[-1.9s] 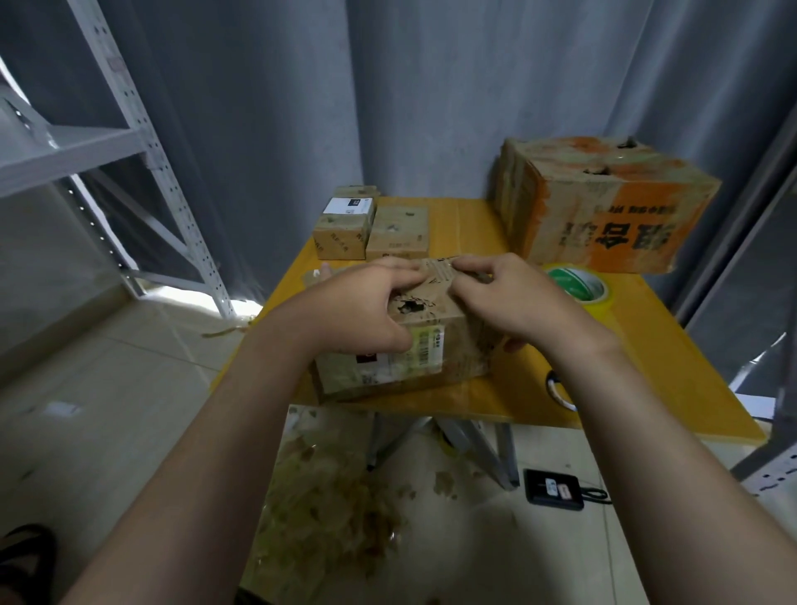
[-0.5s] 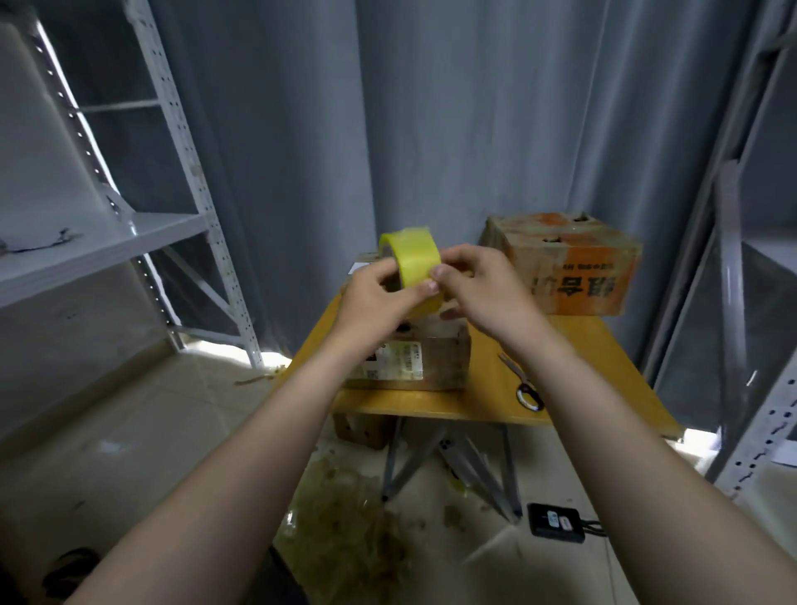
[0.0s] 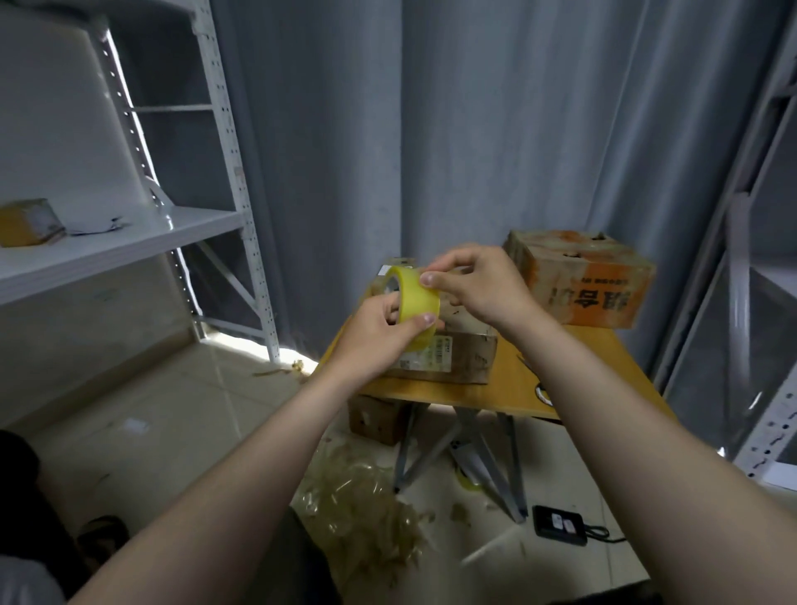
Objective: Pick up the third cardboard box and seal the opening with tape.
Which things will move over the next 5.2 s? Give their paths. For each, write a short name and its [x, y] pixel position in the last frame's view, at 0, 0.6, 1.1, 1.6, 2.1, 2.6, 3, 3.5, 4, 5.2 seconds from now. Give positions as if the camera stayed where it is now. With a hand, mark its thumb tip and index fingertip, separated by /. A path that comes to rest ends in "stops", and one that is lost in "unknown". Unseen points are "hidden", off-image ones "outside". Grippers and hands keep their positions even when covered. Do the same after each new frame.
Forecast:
cardboard box with shipping label: [442, 343] [442, 343] [442, 343] [442, 343] [425, 337] stops
yellow tape roll: [412, 306] [429, 409] [426, 403] [430, 400] [428, 400] [428, 420] [425, 417] [434, 421] [429, 419] [427, 422]
black-handled scissors: [542, 389] [542, 389] [542, 389] hidden hidden hidden hidden [548, 383] [509, 363] [473, 365]
left hand: [429, 314]/[435, 310] [439, 362]/[437, 403] [436, 353]/[422, 386] [438, 351]/[429, 380] [433, 357]/[423, 383] [435, 366]/[430, 392] [437, 373]/[442, 375] [444, 372]/[438, 375] [435, 377]/[437, 381] [435, 379]/[437, 386]
right hand: [422, 277]/[428, 277] [454, 259]/[462, 267] [436, 276]/[443, 277] [435, 300]/[441, 302] [416, 311]/[430, 303] [414, 313]/[433, 300] [479, 288]/[477, 287] [554, 389]/[571, 394] [495, 370]/[496, 374] [476, 383]/[480, 381]

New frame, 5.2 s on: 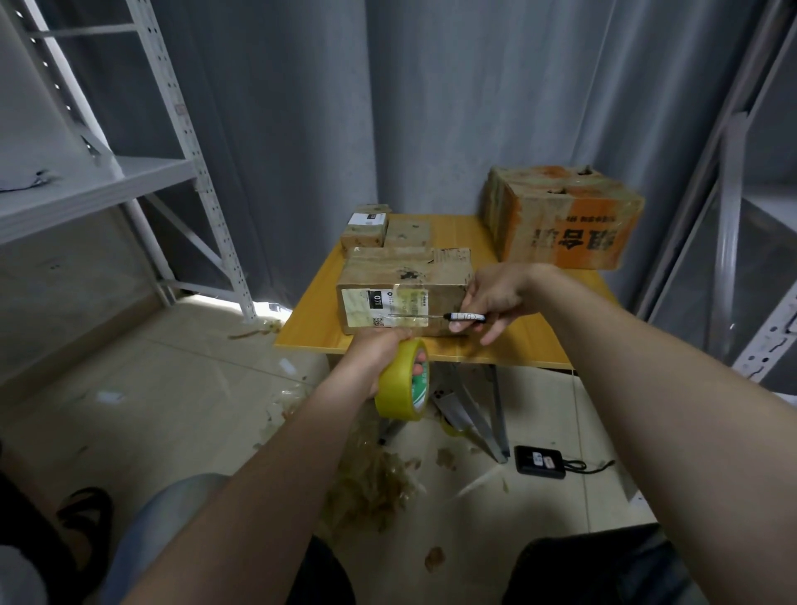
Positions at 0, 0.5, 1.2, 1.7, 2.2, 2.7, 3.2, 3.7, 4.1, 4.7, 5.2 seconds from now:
yellow tape roll: [402, 379] [404, 412] [416, 413] [392, 403] [400, 405] [404, 403] [396, 399] [390, 353] [405, 330] [397, 383] [408, 371]
black-handled scissors: [448, 317] [450, 313] [519, 315] stops
left hand: [410, 334]/[413, 341] [423, 371]/[423, 379] [444, 368]/[441, 381] [425, 353]/[423, 374] [433, 360]/[430, 380] [435, 358]/[433, 376] [424, 351]/[425, 365] [407, 309]/[404, 300] [416, 291]/[399, 279] [426, 335]/[415, 326] [410, 310]/[417, 334]
right hand: [453, 335]/[458, 333] [451, 329]/[453, 332] [522, 275]/[529, 293] [369, 280]/[392, 263] [389, 324]/[392, 259] [400, 311]/[377, 259] [398, 307]/[395, 267] [393, 295]/[394, 283] [403, 269]/[407, 274] [412, 202]/[418, 214] [419, 186]/[426, 201]

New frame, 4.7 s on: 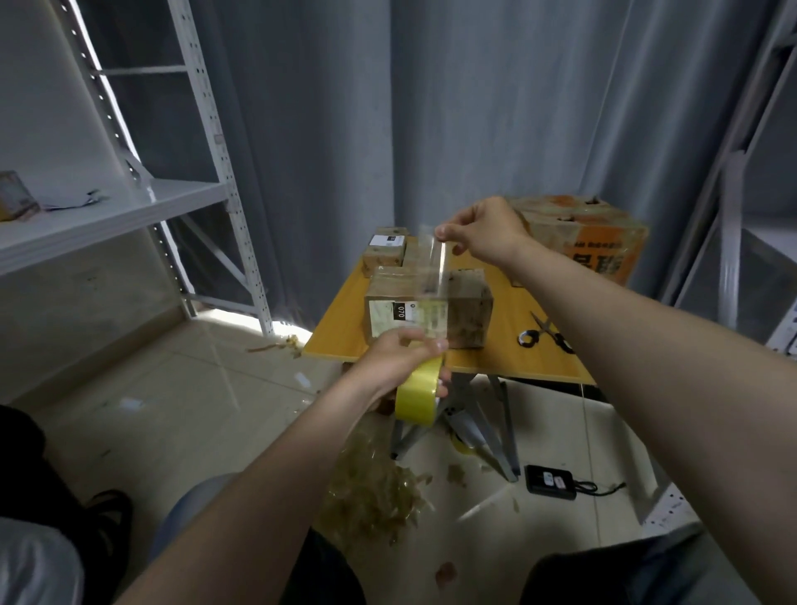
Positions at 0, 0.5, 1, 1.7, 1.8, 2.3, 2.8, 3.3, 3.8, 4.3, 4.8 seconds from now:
yellow tape roll: [420, 388] [428, 379] [421, 369] [422, 363] [425, 362] [409, 366] [406, 375] [409, 377] [429, 380] [476, 378] [451, 384]
left hand: [447, 344]/[436, 337] [431, 323]/[437, 345] [429, 314]/[425, 335] [425, 304]/[422, 302] [428, 303]/[418, 304] [418, 310]/[423, 329] [415, 320]/[420, 337] [422, 324]/[424, 341] [434, 333]/[433, 345] [472, 352]/[462, 343] [421, 319]/[427, 299]
right hand: [436, 226]/[441, 236] [441, 212]/[446, 225] [427, 243]/[432, 251] [431, 218]/[431, 229] [432, 217]/[431, 227] [435, 233]/[437, 244] [430, 269]/[443, 271] [415, 258]/[426, 276] [405, 266]/[426, 270] [455, 332]/[479, 354] [446, 345]/[434, 369]

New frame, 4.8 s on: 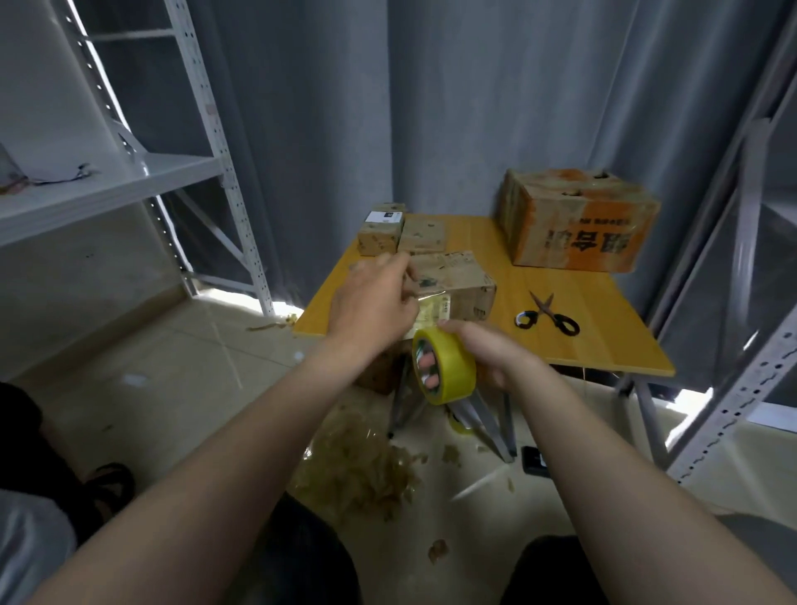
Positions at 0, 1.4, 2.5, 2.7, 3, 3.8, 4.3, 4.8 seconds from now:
yellow tape roll: [442, 365] [434, 377] [422, 406] [437, 391] [449, 357] [450, 310] [448, 337] [446, 373]
left hand: [410, 297]/[416, 277] [388, 329]/[397, 282] [375, 351]/[397, 275] [388, 338]/[410, 253] [395, 323]/[415, 229] [395, 308]/[405, 277] [397, 308]/[409, 271] [399, 303]/[409, 266]
right hand: [436, 325]/[425, 350] [433, 345]/[419, 361] [429, 369]/[412, 393] [443, 351]/[427, 369] [452, 318]/[440, 337] [460, 270]/[441, 288] [451, 301]/[439, 316] [449, 335]/[442, 353]

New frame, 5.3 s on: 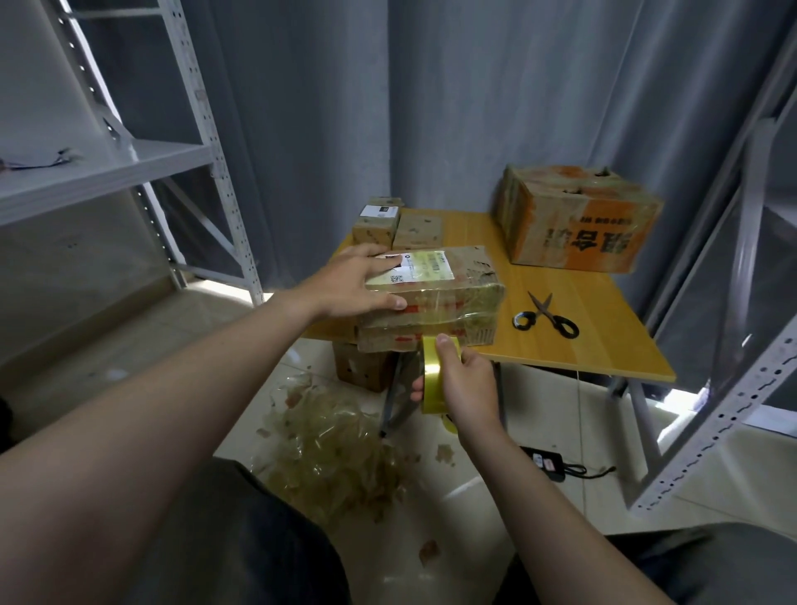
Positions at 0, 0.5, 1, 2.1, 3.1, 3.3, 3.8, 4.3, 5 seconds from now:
yellow tape roll: [437, 374] [449, 307] [440, 254] [434, 322] [452, 295] [449, 264] [435, 233] [435, 234] [444, 302]
left hand: [404, 299]/[400, 254] [410, 246]/[409, 255] [415, 288]/[421, 241] [417, 294]/[404, 240] [420, 277]/[415, 273] [422, 259]/[405, 268] [417, 299]/[414, 258] [421, 297]/[401, 263] [428, 293]/[411, 266]
right hand: [441, 337]/[432, 359] [443, 282]/[432, 286] [440, 210]/[429, 240] [444, 279]/[423, 309] [456, 260]/[439, 275] [454, 237]/[438, 257] [436, 187]/[421, 227] [437, 192]/[425, 232] [446, 247]/[435, 287]

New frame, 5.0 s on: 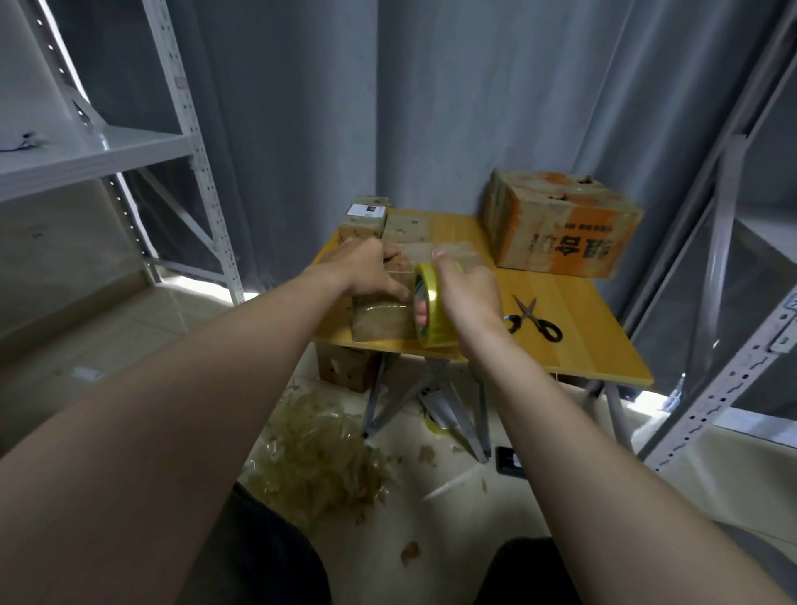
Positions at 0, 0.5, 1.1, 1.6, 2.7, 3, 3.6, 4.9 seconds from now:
cardboard box with shipping label: [413, 291] [419, 291] [412, 290] [400, 281] [400, 291] [413, 282] [416, 287] [415, 295]
yellow tape roll: [433, 304] [430, 339] [436, 319] [427, 251] [427, 249] [426, 312] [418, 351] [397, 390]
left hand: [416, 295]/[399, 267] [416, 296]/[395, 253] [407, 284]/[399, 260] [399, 245]/[385, 249] [408, 299]/[395, 274] [410, 293]/[395, 262] [404, 296]/[389, 244] [391, 297]/[370, 252]
right hand: [436, 249]/[425, 289] [436, 290]/[423, 326] [435, 273]/[425, 300] [427, 213]/[412, 245] [429, 203]/[415, 243] [428, 262]/[414, 297] [421, 303]/[412, 331] [411, 349]/[395, 373]

